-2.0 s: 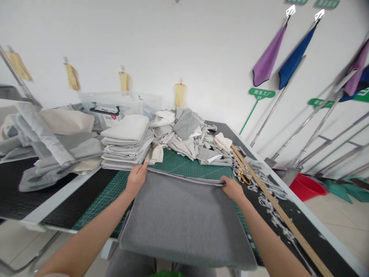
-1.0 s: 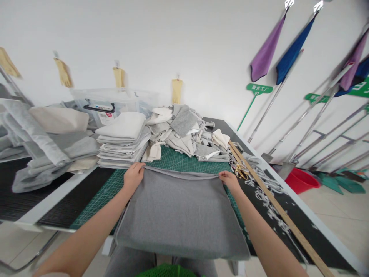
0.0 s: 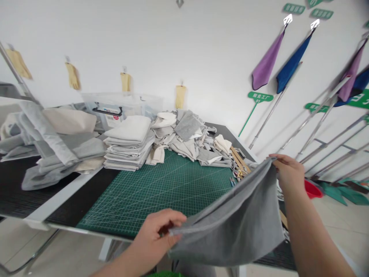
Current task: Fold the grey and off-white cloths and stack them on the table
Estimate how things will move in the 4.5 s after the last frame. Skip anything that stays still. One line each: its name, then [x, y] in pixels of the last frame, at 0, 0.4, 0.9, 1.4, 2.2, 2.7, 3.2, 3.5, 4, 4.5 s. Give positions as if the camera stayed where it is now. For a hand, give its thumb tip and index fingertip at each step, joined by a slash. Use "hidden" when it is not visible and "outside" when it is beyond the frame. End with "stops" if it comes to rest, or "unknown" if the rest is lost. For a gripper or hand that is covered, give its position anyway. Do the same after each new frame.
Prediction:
grey hemmed cloth: [236, 223] [200, 201] [186, 205] stops
left hand: [177, 232]/[183, 222] [161, 214]/[155, 209] [148, 224]/[145, 219] [147, 235]/[148, 233] [172, 196]/[174, 194] [176, 204]/[180, 202] [173, 206]/[177, 204] [172, 206]/[176, 205] [171, 209]/[175, 207] [172, 253]/[183, 234]
right hand: [272, 159]/[270, 154] [194, 130]/[190, 124] [207, 214]/[204, 206] [222, 257]/[208, 246] [193, 183]/[191, 179] [192, 181]/[191, 182] [194, 179]/[193, 181] [202, 174]/[199, 177] [272, 198]/[274, 202] [233, 247]/[236, 230]

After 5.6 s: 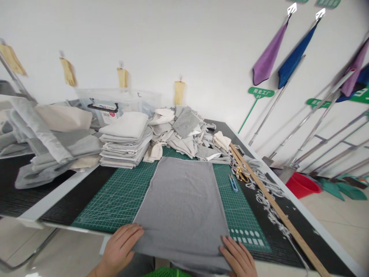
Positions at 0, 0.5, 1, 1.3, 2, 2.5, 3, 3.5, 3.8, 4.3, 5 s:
grey hemmed cloth: [183, 208] [184, 215] [187, 215] [190, 202] [186, 195] [186, 194] [188, 193] [186, 192] [186, 192] [193, 200] [184, 203]
left hand: [130, 242]/[144, 233] [126, 257]/[141, 256] [140, 223]/[145, 223] [154, 180]/[155, 179] [172, 183]/[176, 178] [165, 169]/[164, 166] [164, 168]/[164, 165] [166, 179]/[167, 169] [162, 178]/[163, 173] [171, 195]/[177, 196] [172, 262]/[181, 224]

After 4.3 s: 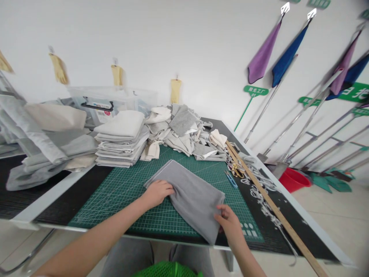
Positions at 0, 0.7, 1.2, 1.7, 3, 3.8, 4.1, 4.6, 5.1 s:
grey hemmed cloth: [190, 196] [182, 200] [182, 197] [183, 191] [184, 178] [180, 209] [182, 194] [179, 184] [180, 184]
left hand: [169, 192]/[175, 193] [171, 255]/[179, 219] [174, 226]/[179, 218] [167, 205]/[173, 199] [180, 124]/[179, 126] [156, 240]/[165, 241] [165, 191]/[169, 191] [163, 167]/[160, 168] [171, 175]/[169, 173]
right hand: [215, 214]/[217, 209] [182, 243]/[181, 227] [203, 230]/[198, 209] [215, 208]/[210, 200] [232, 141]/[230, 141] [208, 241]/[205, 244] [208, 200]/[204, 200] [201, 180]/[199, 177] [201, 182]/[198, 178]

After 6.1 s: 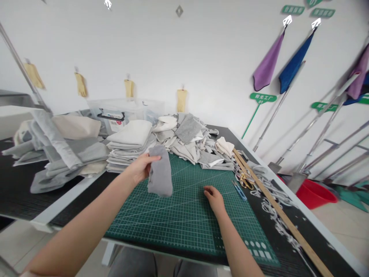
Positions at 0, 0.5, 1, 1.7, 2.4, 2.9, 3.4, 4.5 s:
grey hemmed cloth: [160, 171] [146, 97] [141, 111] [134, 129] stops
left hand: [163, 159]/[163, 156] [133, 100]/[134, 100] unknown
right hand: [206, 191]/[204, 188] [207, 189]/[204, 188] [207, 189]/[204, 189] [206, 190]/[203, 190] [208, 185]/[204, 185] [205, 177]/[200, 177] [189, 161]/[187, 157] [192, 150]/[193, 154]

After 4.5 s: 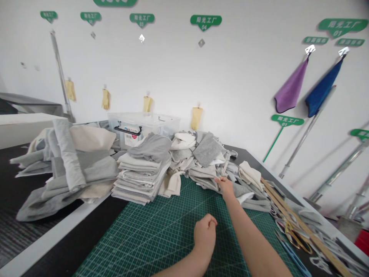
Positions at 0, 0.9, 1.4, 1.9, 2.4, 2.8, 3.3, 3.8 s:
mottled grey cloth: [207, 149] [210, 147] [211, 145] [219, 157] [234, 191] [248, 221] [251, 195] [239, 180]
left hand: [210, 223]/[217, 227] [210, 222]/[217, 225] [208, 220]/[216, 222] [206, 217]/[214, 220] stops
right hand: [215, 179]/[217, 183] [195, 160]/[197, 150] [200, 154]/[200, 157] [225, 163]/[226, 160] [245, 206]/[241, 199] [266, 215]/[256, 210] [266, 183]/[261, 178] [241, 179]/[242, 178]

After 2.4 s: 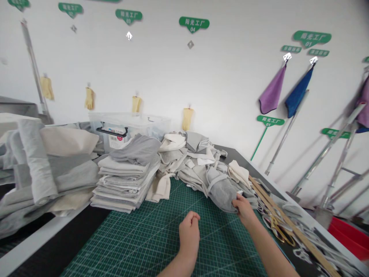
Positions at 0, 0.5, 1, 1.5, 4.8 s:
mottled grey cloth: [223, 191] [238, 221] [239, 193] [228, 178] [227, 173]
left hand: [194, 218]/[200, 221] [194, 218]/[201, 221] [194, 218]/[200, 221] [194, 218]/[201, 221] [177, 203]/[181, 205]
right hand: [234, 205]/[230, 198] [253, 213]/[244, 209] [253, 181]/[247, 176] [230, 177]/[231, 177] [203, 163]/[205, 161]

